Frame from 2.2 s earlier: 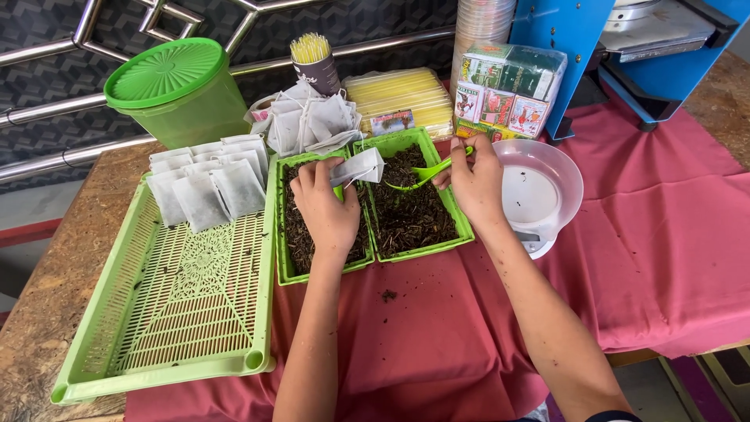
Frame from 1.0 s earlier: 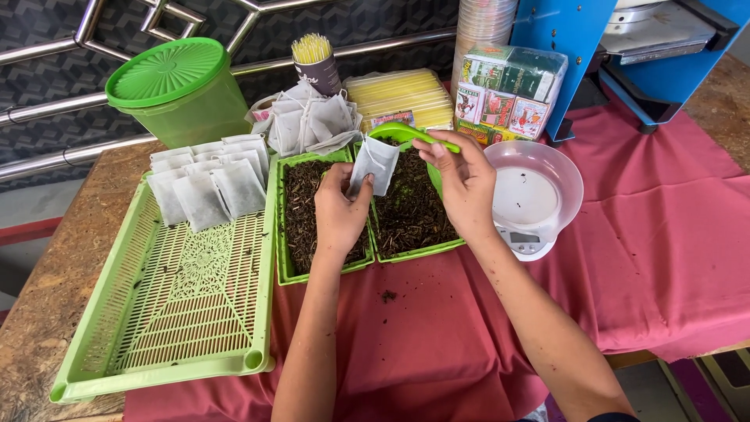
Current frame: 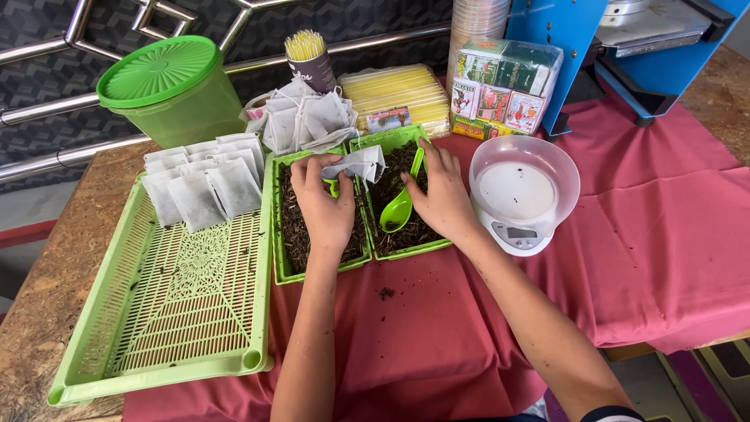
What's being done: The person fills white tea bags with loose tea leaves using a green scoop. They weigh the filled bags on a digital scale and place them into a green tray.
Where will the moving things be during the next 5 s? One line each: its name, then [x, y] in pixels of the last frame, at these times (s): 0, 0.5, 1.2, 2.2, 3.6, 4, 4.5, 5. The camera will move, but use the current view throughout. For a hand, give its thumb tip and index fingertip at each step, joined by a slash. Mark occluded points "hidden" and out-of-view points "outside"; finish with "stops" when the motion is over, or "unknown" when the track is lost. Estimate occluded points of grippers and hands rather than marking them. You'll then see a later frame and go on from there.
white tea bag: [357, 164] [361, 175] [374, 163] [379, 178] [391, 162] [386, 153] [383, 146] [379, 148]
left hand: [335, 175]/[335, 161] [337, 179]/[341, 167] [358, 171]/[356, 168] [366, 167]/[369, 175] [376, 172]/[379, 162] [374, 170]/[376, 166] [384, 177]/[379, 173] [375, 174]/[376, 173]
right hand: [404, 173]/[422, 139] [409, 178]/[431, 138] [388, 182]/[389, 168] [401, 166]/[391, 171] [383, 182]/[392, 165] [382, 188]/[384, 171] [395, 171]/[394, 158] [392, 175]/[391, 169]

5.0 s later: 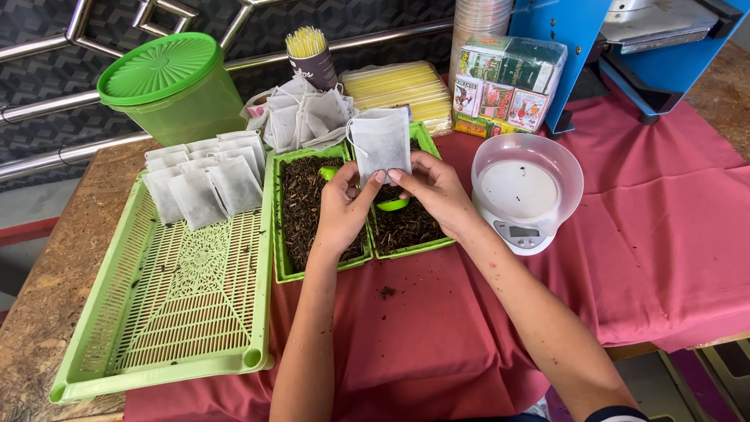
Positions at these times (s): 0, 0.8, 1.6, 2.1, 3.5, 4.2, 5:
white tea bag: [381, 144] [365, 142] [361, 139] [363, 139] [352, 138] [462, 171] [535, 152]
left hand: [377, 170]/[377, 169] [366, 174]/[367, 174] [370, 170]/[368, 172] [373, 171]/[370, 172] [363, 166]/[360, 168] [455, 210]/[443, 201] [520, 152]/[516, 146]
right hand: [393, 171]/[392, 165] [428, 209]/[454, 157] [532, 244]/[552, 214] [532, 246]/[553, 214] [613, 228]/[591, 224] [600, 226]/[597, 207] [540, 139]/[544, 132]

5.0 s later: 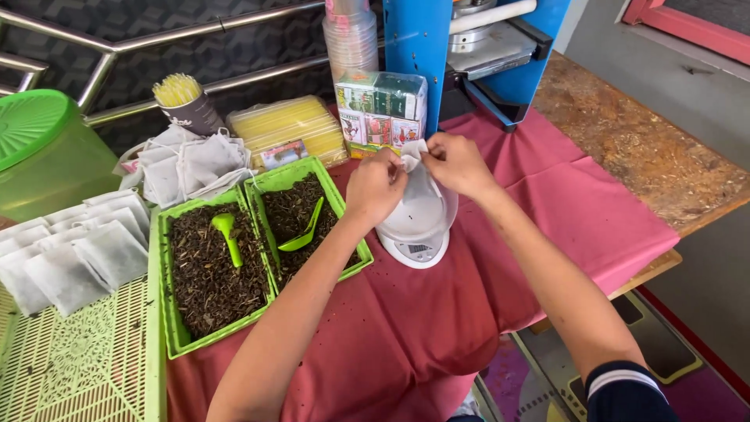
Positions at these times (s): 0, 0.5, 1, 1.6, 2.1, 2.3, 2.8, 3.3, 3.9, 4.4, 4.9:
white tea bag: [416, 171] [409, 169] [409, 169] [409, 169] [409, 169] [407, 170] [365, 159] [248, 204] [241, 207] [245, 208] [247, 208]
left hand: [405, 173]/[401, 168] [348, 158]/[363, 167] [342, 157]/[364, 170] [344, 158]/[365, 171] [368, 156]/[371, 158] [385, 153]/[374, 152] [345, 135]/[352, 125] [275, 214]/[282, 220] [254, 225]/[269, 241] [240, 225]/[268, 250] [249, 230]/[254, 239]
right hand: [421, 159]/[424, 151] [479, 141]/[478, 147] [485, 152]/[476, 161] [485, 152]/[475, 161] [453, 144]/[450, 149] [422, 144]/[421, 143] [381, 160]/[380, 154] [282, 194]/[280, 187] [271, 210]/[270, 224] [269, 222]/[268, 240] [267, 219]/[270, 230]

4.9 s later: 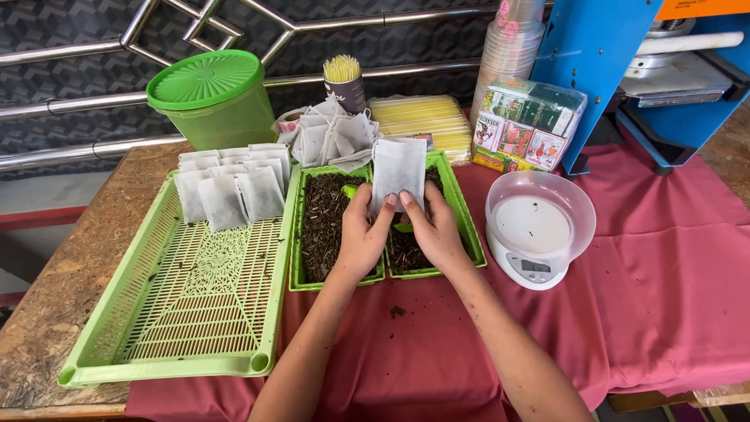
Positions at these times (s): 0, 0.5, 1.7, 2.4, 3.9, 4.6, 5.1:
white tea bag: [398, 173] [385, 182] [399, 164] [396, 174] [401, 198] [401, 177] [392, 170]
right hand: [406, 189]/[402, 200] [401, 196]/[390, 200] [406, 191]/[398, 195] [409, 198]/[400, 196] [406, 189]/[402, 187] [421, 186]/[412, 205] [406, 193]/[397, 208]

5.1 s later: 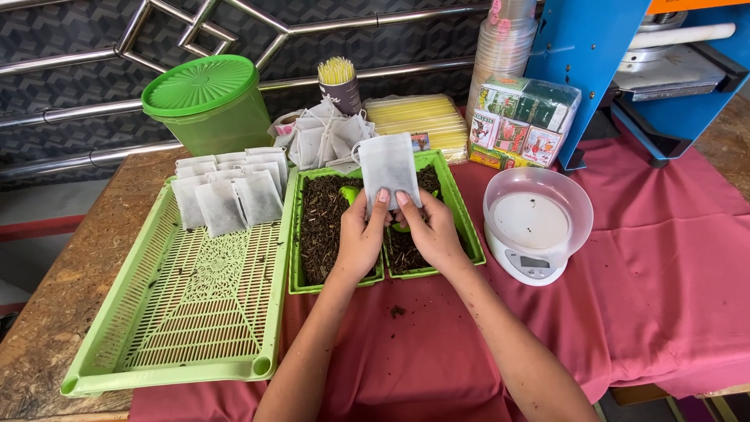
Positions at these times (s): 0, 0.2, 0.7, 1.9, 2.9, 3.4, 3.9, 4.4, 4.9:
white tea bag: [388, 171] [397, 165] [391, 163] [393, 167] [393, 171] [392, 170] [400, 183] [388, 182] [381, 183]
left hand: [380, 192]/[390, 209] [384, 192]/[394, 212] [381, 192]/[391, 212] [384, 195]/[391, 202] [388, 194]/[393, 207] [391, 195]/[397, 209] [396, 193]/[399, 217] [379, 193]/[382, 202] [377, 191]/[379, 201]
right hand: [403, 193]/[394, 208] [410, 190]/[400, 205] [412, 187]/[399, 207] [413, 192]/[400, 202] [414, 191]/[408, 207] [414, 190]/[412, 208] [411, 189]/[408, 204] [403, 192]/[400, 203] [400, 193]/[398, 211]

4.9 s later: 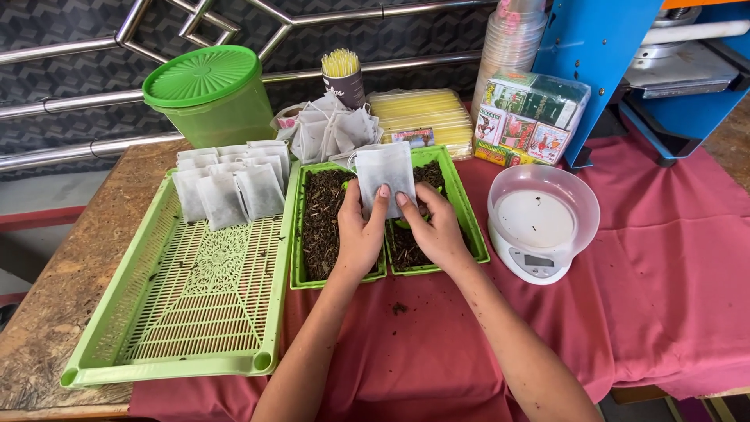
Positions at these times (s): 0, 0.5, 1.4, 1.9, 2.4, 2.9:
white tea bag: [384, 179] [392, 187] [397, 194] [400, 189] [401, 185] [389, 195]
left hand: [380, 188]/[382, 198] [387, 191]/[386, 202] [387, 191]/[387, 203] [392, 199]/[394, 205] [398, 198]/[393, 192] [376, 189]/[378, 192]
right hand: [403, 190]/[401, 208] [402, 189]/[393, 191] [410, 190]/[407, 202] [407, 184]/[402, 188] [414, 183]/[407, 185] [395, 195]/[391, 190]

